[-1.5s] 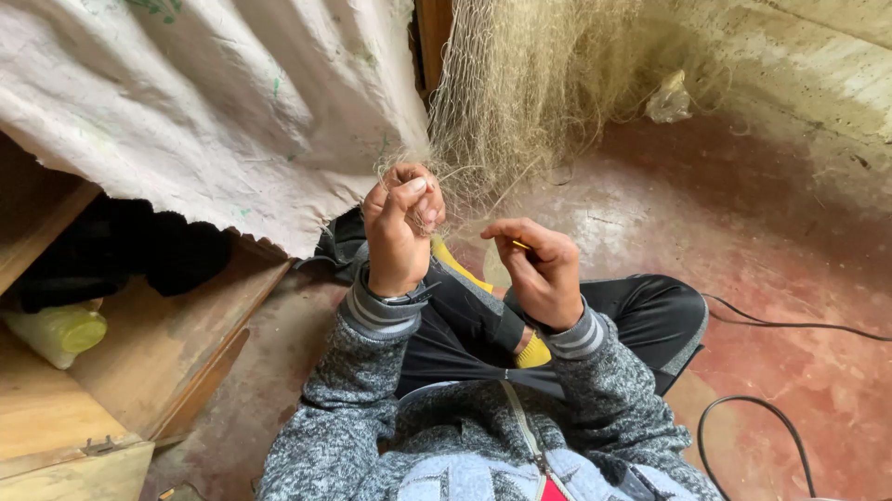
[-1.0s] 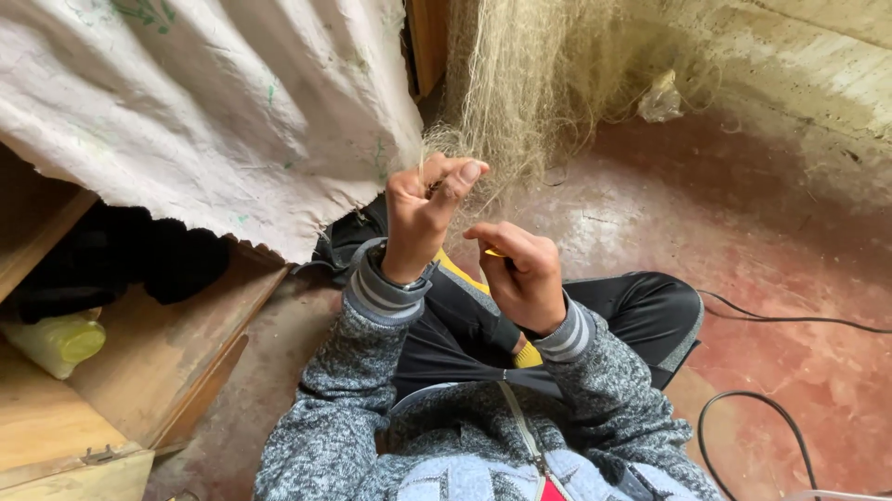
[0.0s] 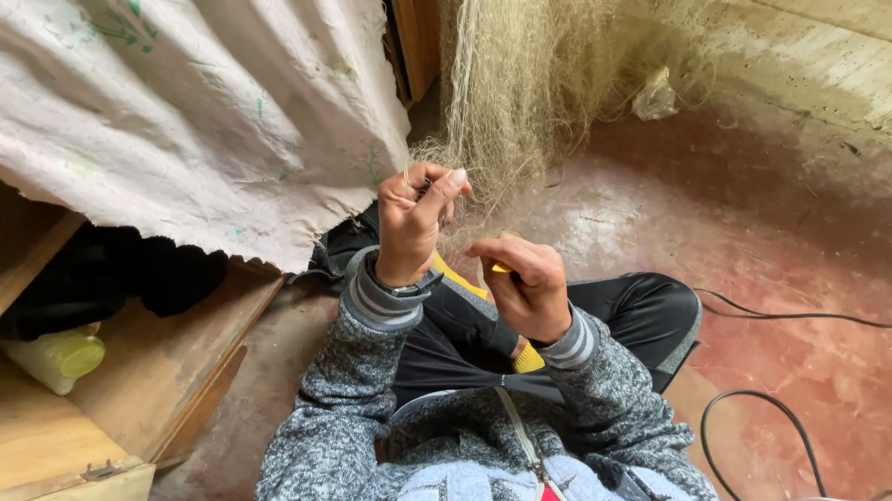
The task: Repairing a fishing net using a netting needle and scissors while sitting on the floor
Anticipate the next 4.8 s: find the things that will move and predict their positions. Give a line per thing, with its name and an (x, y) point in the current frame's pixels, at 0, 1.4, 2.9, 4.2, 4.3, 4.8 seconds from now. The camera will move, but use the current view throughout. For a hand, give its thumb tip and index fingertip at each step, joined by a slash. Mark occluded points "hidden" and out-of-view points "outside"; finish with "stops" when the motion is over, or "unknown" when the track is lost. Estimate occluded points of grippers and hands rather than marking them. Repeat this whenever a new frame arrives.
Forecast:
pale nylon fishing net: (513, 90) (481, 77) (508, 98) (518, 90) (517, 92) (512, 80)
yellow-orange netting needle: (500, 267) (525, 191) (565, 189) (558, 202) stops
left hand: (460, 170)/(465, 187) (394, 159)/(405, 171) (428, 233)/(432, 241) (467, 202)/(462, 171) (482, 205)/(480, 183) (460, 187)/(459, 177)
right hand: (491, 256)/(466, 258) (504, 184)/(499, 185) (542, 184)/(536, 186) (538, 195)/(531, 195) stops

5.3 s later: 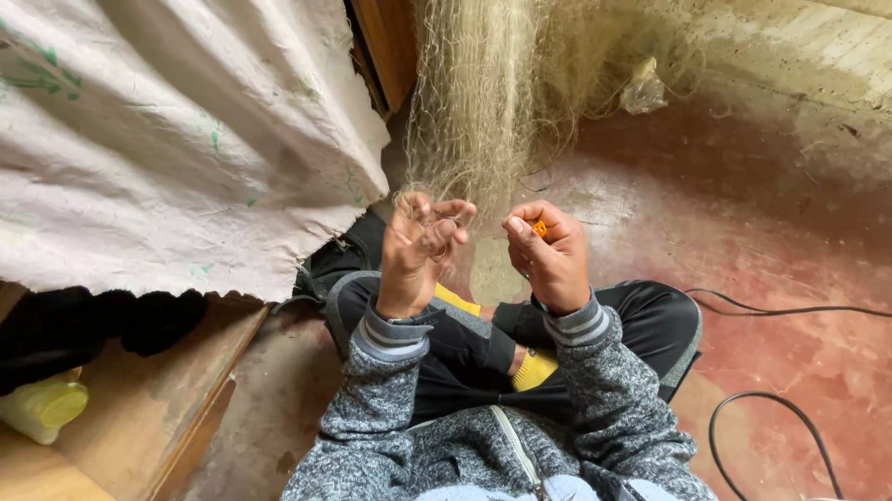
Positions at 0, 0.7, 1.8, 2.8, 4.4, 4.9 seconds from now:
pale nylon fishing net: (481, 95) (497, 108) (468, 102) (472, 103) (461, 113) (474, 116)
yellow-orange netting needle: (538, 228) (532, 222) (459, 207) (439, 234) hidden hidden
left hand: (450, 222)/(427, 211) (425, 207)/(432, 204) (424, 215)/(427, 214) (405, 208)/(408, 204) (400, 209)/(374, 216) (430, 208)/(392, 220)
right hand: (514, 222)/(508, 222) (508, 212)/(504, 213) (468, 196)/(460, 202) (445, 267)/(428, 257) unknown

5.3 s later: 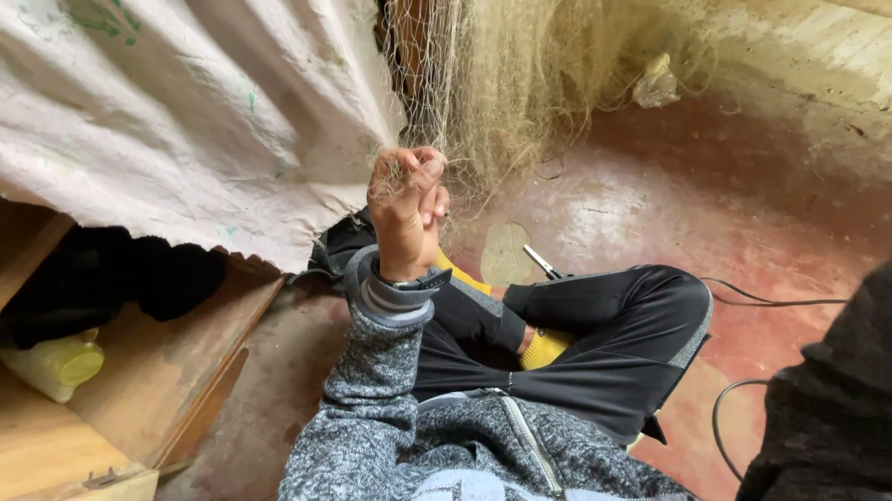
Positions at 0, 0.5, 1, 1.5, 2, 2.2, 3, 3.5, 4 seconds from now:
pale nylon fishing net: (505, 84) (479, 82) (475, 83) (470, 86) (468, 76) (464, 76) (470, 72) (489, 74) (484, 71)
yellow-orange netting needle: hidden (456, 180) (426, 160) (442, 205) (427, 162) (433, 165) (444, 162) (445, 175) (439, 181)
left hand: (435, 159)/(413, 170) (408, 168)/(391, 176) (410, 169)/(392, 175) (405, 170)/(387, 173) (403, 170)/(388, 174) (399, 170)/(383, 175) (401, 173)/(386, 177) (414, 177)/(410, 181) (403, 180)/(409, 183)

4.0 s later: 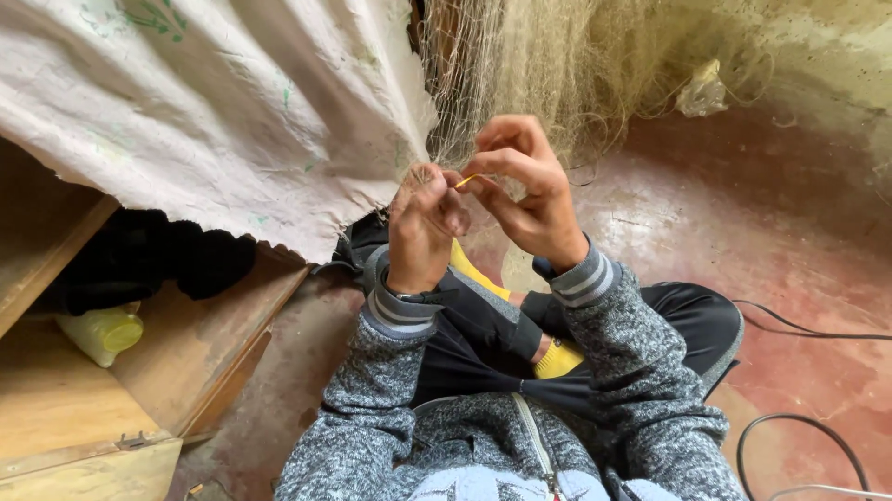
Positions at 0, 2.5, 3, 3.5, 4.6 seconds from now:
pale nylon fishing net: (523, 72) (461, 95) (493, 101) (505, 92) (527, 93)
yellow-orange netting needle: (468, 181) hidden (525, 193) (555, 198) (572, 198)
left hand: (434, 178)/(439, 181) (439, 194)/(419, 193) (442, 212)/(437, 209) (430, 196)/(422, 200) (441, 184)/(450, 196)

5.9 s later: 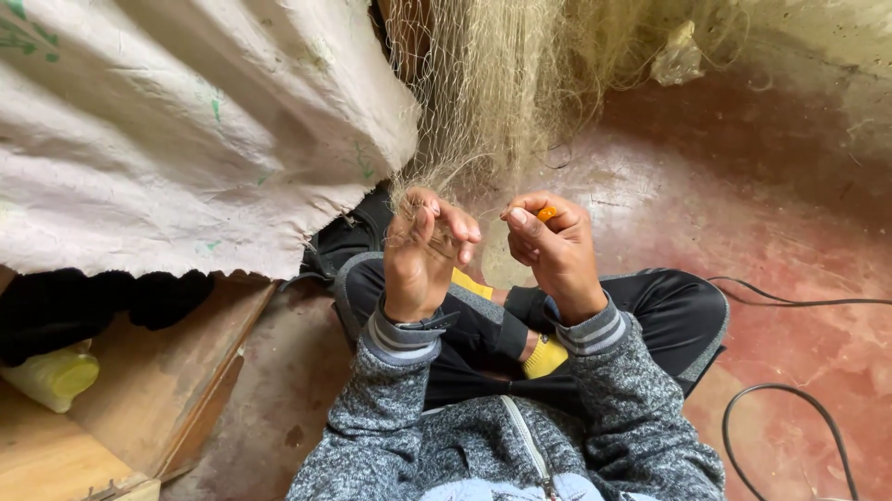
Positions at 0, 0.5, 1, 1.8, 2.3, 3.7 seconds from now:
pale nylon fishing net: (495, 90) (488, 92) (468, 98) (453, 102) stops
yellow-orange netting needle: (546, 213) (564, 215) (831, 293) (856, 321) (869, 336) (872, 330)
left hand: (424, 207)/(435, 213) (408, 217)/(422, 230) (401, 226)/(420, 238) (394, 235)/(414, 247) (393, 237)/(411, 246) (384, 235)/(402, 248)
right hand: (514, 214)/(506, 215) (535, 209)/(531, 189) (788, 247)/(783, 234) (869, 311)/(832, 329) (854, 307)/(831, 290) (828, 299)/(817, 275)

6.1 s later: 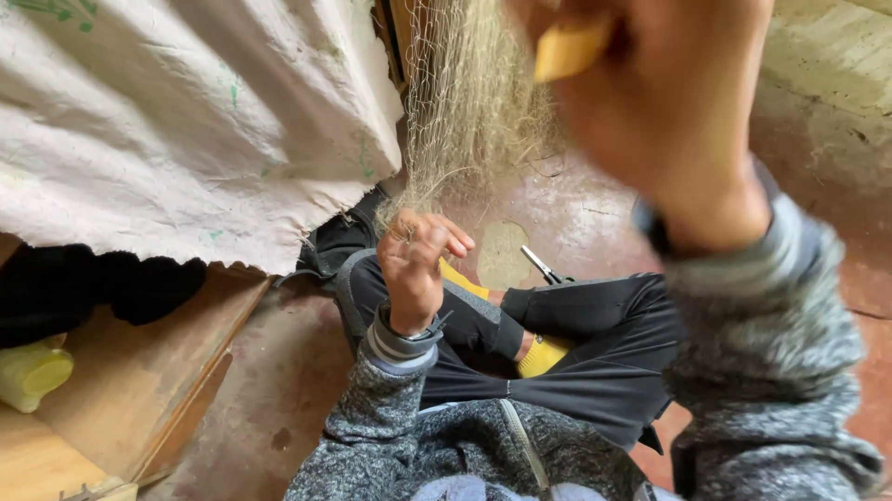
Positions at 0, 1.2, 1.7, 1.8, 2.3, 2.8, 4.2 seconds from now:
pale nylon fishing net: (474, 95) (490, 105) (493, 103) (491, 104) (501, 108) (499, 106) (497, 100)
yellow-orange netting needle: hidden (542, 300) (533, 257) (542, 322) (510, 204) (509, 213) (541, 226)
left hand: (437, 226)/(438, 252) (430, 236)/(446, 245) (414, 230)/(429, 239) (411, 226)/(427, 237) (446, 238)/(456, 247) (438, 237)/(452, 246) (436, 236)/(451, 245)

